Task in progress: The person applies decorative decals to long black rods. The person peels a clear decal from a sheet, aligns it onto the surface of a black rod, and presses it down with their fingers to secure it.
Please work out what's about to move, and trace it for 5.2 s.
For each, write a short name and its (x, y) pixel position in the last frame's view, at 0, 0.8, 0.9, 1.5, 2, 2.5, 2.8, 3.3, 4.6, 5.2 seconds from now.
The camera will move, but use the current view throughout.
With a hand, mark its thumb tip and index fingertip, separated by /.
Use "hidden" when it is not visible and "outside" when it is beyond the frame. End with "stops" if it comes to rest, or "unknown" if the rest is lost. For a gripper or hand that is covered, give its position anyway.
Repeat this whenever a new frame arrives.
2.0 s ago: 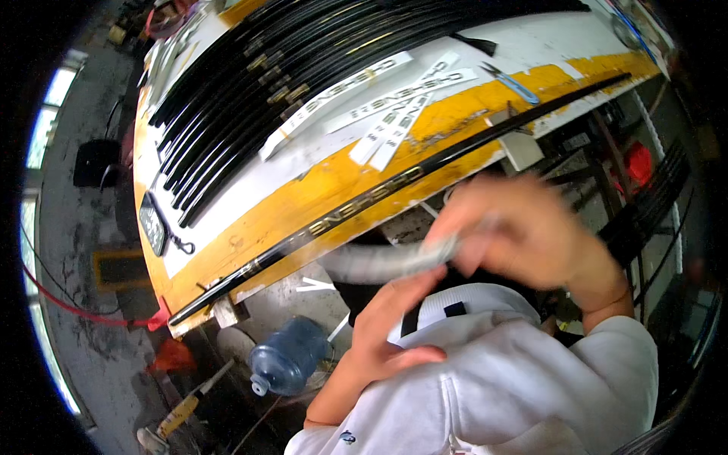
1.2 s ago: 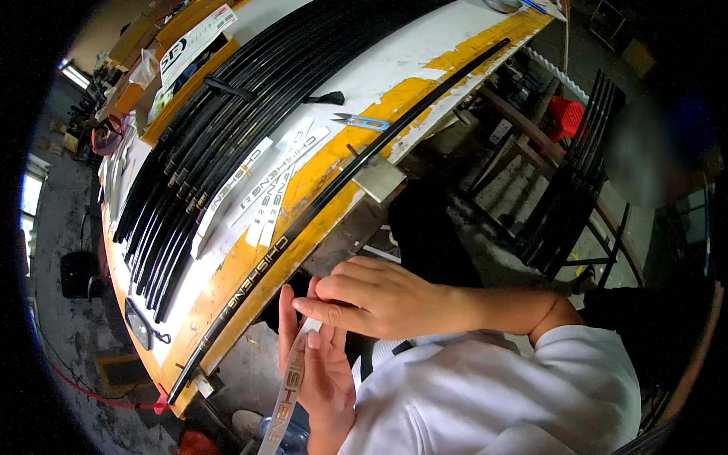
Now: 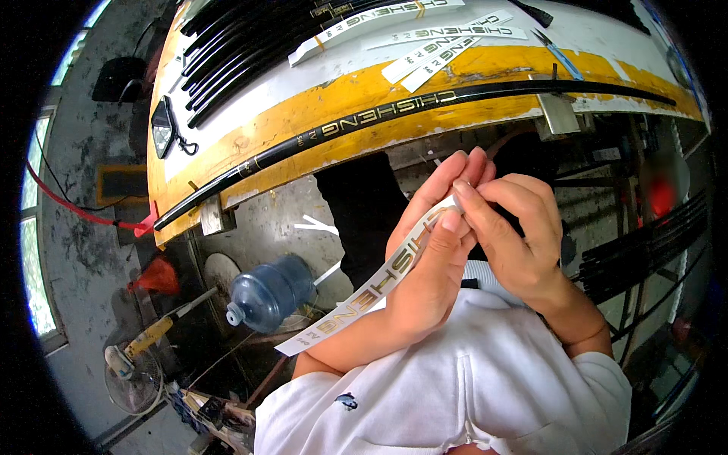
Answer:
clear decal with gold lettering: (381, 281) (374, 300) (372, 293) (351, 285) (351, 259) (394, 231) (395, 229) (388, 234) (417, 258) (393, 226)
white decal backing strip: (381, 281) (378, 302) (372, 297) (348, 298) (323, 276) (321, 252) (308, 240) (317, 243) hidden (439, 227)
left hand: (454, 211)/(455, 155) (449, 222)/(457, 218) (440, 224)/(448, 224) (412, 212)/(419, 224) (369, 229)/(359, 219) (334, 222)/(325, 207) (294, 228)/(284, 203) (299, 229)/(298, 202) (380, 271)/(372, 262) (320, 252)/(322, 261)
right hand: (477, 217)/(467, 184) (476, 219)/(477, 216) (480, 212)/(477, 212) (468, 207)/(456, 210) (476, 217)/(459, 219) (516, 205)/(507, 208) (538, 193)/(526, 202) (534, 178)/(525, 197) (562, 170)/(558, 187) (578, 140)/(575, 149)

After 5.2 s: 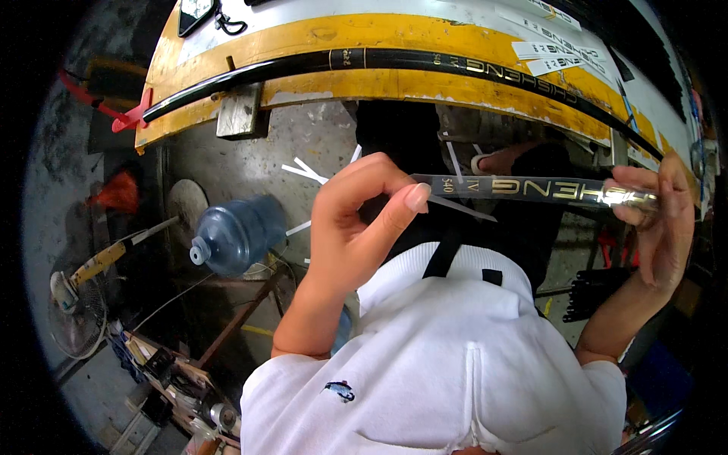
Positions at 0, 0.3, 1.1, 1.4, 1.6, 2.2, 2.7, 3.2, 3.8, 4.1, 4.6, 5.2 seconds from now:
clear decal with gold lettering: (535, 190) (526, 157) (489, 93) (487, 96) (486, 96) (485, 96) (484, 96) (482, 95) (483, 95) (487, 90) (488, 87) (493, 84)
left hand: (422, 193)/(412, 205) (427, 152)/(410, 164) (398, 70)/(388, 90) (407, 72)/(393, 93) (405, 70)/(393, 91) (407, 68)/(391, 93) (405, 69)/(393, 93) (402, 70)/(390, 94) (395, 80)/(388, 93) (392, 77)/(384, 93) (382, 75)/(379, 96) (384, 65)/(382, 93)
right hand: (675, 186)/(660, 188) (631, 168)/(637, 169) (591, 124)/(609, 113) (592, 121)/(607, 111) (591, 121)/(606, 110) (590, 124)/(605, 111) (590, 122)/(604, 109) (595, 118)/(602, 109) (593, 121)/(600, 113) (585, 119)/(603, 105) stops

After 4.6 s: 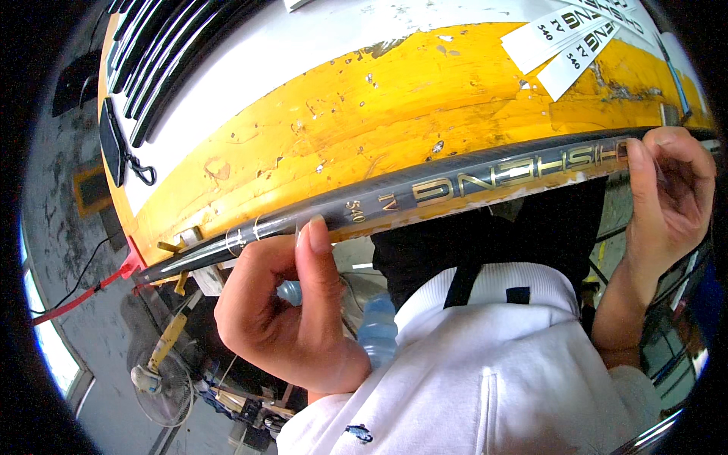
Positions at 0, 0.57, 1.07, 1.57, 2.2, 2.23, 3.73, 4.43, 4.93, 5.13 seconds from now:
clear decal with gold lettering: (472, 182) (480, 179) (483, 178) (475, 179) (481, 173) (484, 173) (512, 171) (505, 170) (516, 169) (504, 173)
left hand: (305, 223)/(315, 259) (297, 217)/(315, 256) (296, 220)/(313, 257) (310, 219)/(310, 261) (463, 270)/(380, 194) (466, 269)/(384, 192) (516, 239)/(468, 162) (506, 246)/(403, 178) (524, 239)/(468, 157) (529, 237)/(499, 157)
right hand: (628, 149)/(661, 134) (628, 153)/(658, 137) (626, 156)/(654, 141) (621, 147)/(651, 130) (624, 141)/(653, 128) (625, 142)/(654, 128) (620, 156)/(648, 133) stops

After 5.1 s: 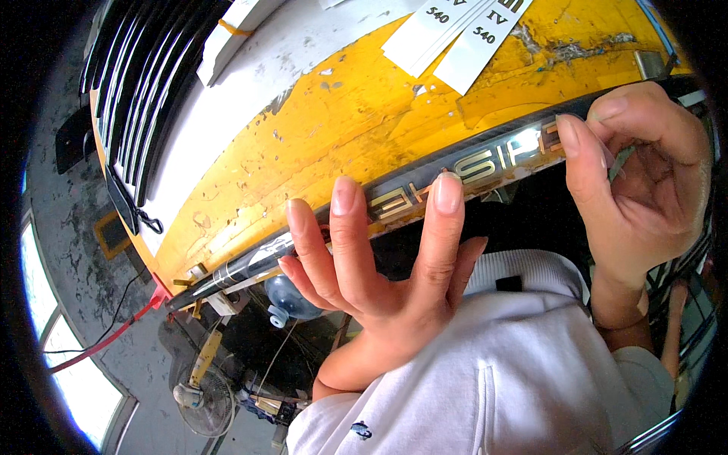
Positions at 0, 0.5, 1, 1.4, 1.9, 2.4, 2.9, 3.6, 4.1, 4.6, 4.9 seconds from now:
clear decal with gold lettering: (421, 190) (439, 186) (438, 182) (435, 190) (465, 185) (471, 176) (466, 182) (449, 183) (439, 180) (440, 182) (432, 180)
left hand: (483, 241)/(410, 175) (483, 241)/(374, 181) (474, 236)/(360, 186) (457, 232)/(370, 196) (445, 220)/(422, 175) (425, 226)/(426, 174) (420, 230)/(424, 178) (413, 230)/(382, 189) (395, 233)/(397, 181) (396, 240)/(381, 183) (392, 236)/(382, 181)
right hand: (575, 135)/(606, 96) (579, 133)/(617, 97) (575, 135)/(609, 97) (587, 152)/(637, 118) (593, 183)/(659, 156) (592, 214)/(665, 196) (584, 237)/(651, 216) (584, 232)/(632, 229) (593, 218)/(630, 218) (585, 250)/(650, 272) (580, 240)/(640, 267)

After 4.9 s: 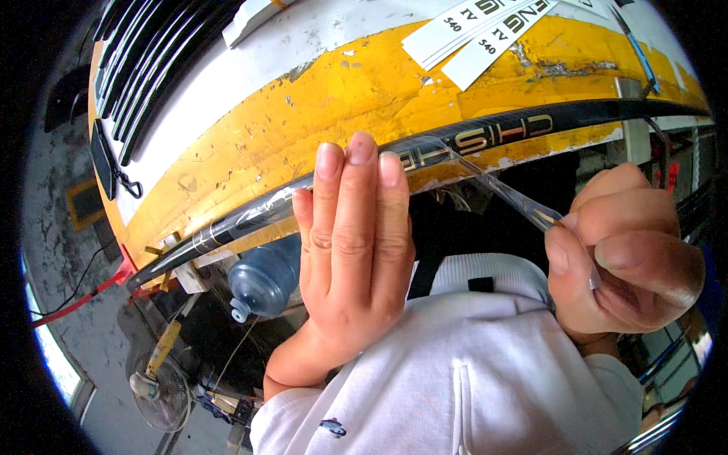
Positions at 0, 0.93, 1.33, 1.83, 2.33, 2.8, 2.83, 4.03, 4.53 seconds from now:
clear decal with gold lettering: (432, 151) (460, 159) (530, 165) (601, 178) (457, 154) (440, 158) (441, 158) hidden hidden
blue thread snips: (642, 59) (642, 59) (642, 59) (642, 59) (637, 56) (694, 199) (673, 209) (480, 230) (484, 230)
left hand: (378, 215)/(384, 151) (446, 183)/(497, 98) (609, 212)/(617, 124) (576, 172)/(590, 145) (582, 145)/(577, 119) (626, 172)/(645, 162) (629, 170)/(647, 162) (588, 170)/(610, 142) (579, 176)/(605, 140)
right hand: (558, 215)/(615, 207) (568, 175)/(608, 158) (598, 172)/(642, 125) (674, 129)/(690, 112) (634, 44)/(632, 30) (697, 173)/(682, 144) (678, 185)/(659, 160) (440, 255)/(464, 220) (438, 237)/(458, 193)

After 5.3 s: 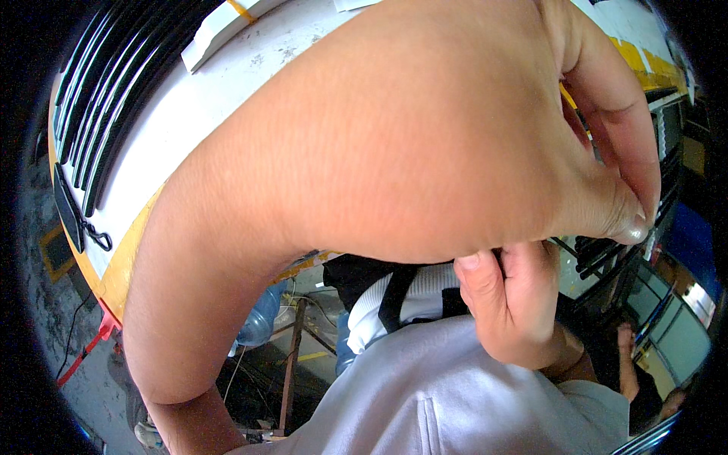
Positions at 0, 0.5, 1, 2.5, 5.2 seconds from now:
blue thread snips: hidden hidden (501, 263) (605, 23) (605, 23)
left hand: (570, 192)/(595, 150) (565, 189)/(591, 144) (573, 187)/(602, 141) (598, 146)/(647, 122) (482, 242)/(398, 168)
right hand: (439, 260)/(452, 208) (434, 259)/(449, 204) (458, 276)/(473, 223) (643, 145)/(670, 82) unknown

